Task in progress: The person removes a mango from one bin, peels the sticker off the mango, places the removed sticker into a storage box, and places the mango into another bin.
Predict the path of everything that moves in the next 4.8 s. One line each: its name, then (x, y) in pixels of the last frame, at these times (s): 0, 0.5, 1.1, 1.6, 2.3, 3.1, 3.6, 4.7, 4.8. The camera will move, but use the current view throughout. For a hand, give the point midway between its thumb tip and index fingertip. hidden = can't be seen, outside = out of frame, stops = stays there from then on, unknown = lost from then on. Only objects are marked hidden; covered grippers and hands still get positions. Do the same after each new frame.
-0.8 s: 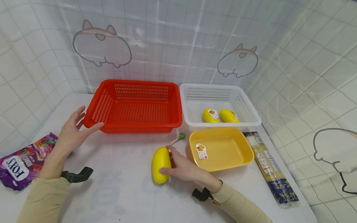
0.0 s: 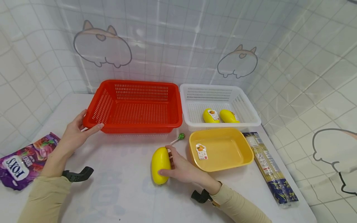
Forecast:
plain yellow mango: (161, 166) (161, 164) (160, 164) (159, 161) (158, 152) (154, 146) (152, 141) (141, 126) (141, 124)
right hand: (156, 160) (156, 159) (156, 157) (155, 154) (154, 145) (150, 138) (148, 132) (136, 118) (135, 116)

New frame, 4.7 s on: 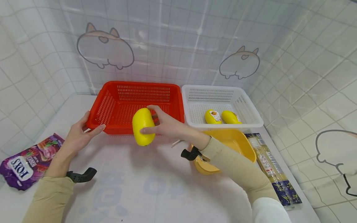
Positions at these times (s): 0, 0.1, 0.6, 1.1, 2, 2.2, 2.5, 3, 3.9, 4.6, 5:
plain yellow mango: (143, 127) (143, 125) (139, 116) (134, 109) (129, 104) (129, 103) (129, 102) (134, 103) (138, 111) (134, 115) (132, 115)
right hand: (138, 119) (137, 117) (134, 109) (127, 102) (121, 97) (121, 96) (122, 95) (128, 96) (131, 106) (129, 109) (127, 110)

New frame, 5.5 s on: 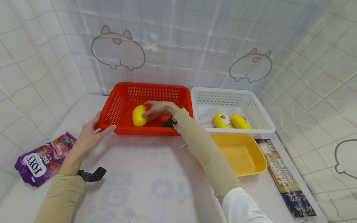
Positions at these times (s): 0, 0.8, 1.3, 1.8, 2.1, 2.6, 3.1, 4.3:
right hand: (136, 111) (136, 112) (137, 111) (140, 107) (140, 103) (142, 102) (147, 103) (166, 107)

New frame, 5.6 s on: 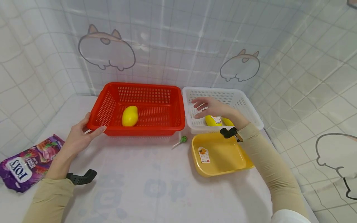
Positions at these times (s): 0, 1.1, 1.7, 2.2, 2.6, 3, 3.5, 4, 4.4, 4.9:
right hand: (188, 111) (201, 109) (205, 111) (207, 116) (208, 117) (207, 118) (205, 119) (204, 120) (204, 118) (205, 116)

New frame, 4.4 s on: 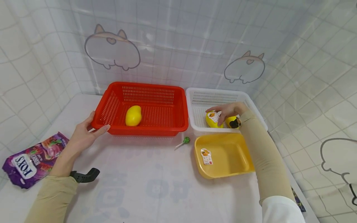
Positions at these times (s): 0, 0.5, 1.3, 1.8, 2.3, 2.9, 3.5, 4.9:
yellow mango with sticker: (214, 120) (215, 118) (218, 116) (219, 114) (218, 113) (219, 112) (219, 113) (202, 130)
right hand: (208, 119) (209, 117) (211, 114) (212, 112) (212, 110) (214, 109) (213, 110) (195, 128)

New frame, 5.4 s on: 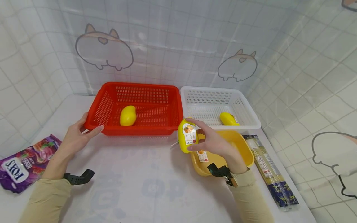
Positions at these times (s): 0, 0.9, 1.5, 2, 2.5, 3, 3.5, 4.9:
yellow mango with sticker: (187, 136) (177, 144) (171, 150) (164, 157) (162, 162) stops
left hand: (88, 119) (87, 118) (87, 119) (87, 118) (87, 118) (86, 118) (87, 118) (134, 139)
right hand: (182, 135) (171, 143) (165, 150) (156, 156) (153, 162) (153, 163) (153, 163) (154, 160)

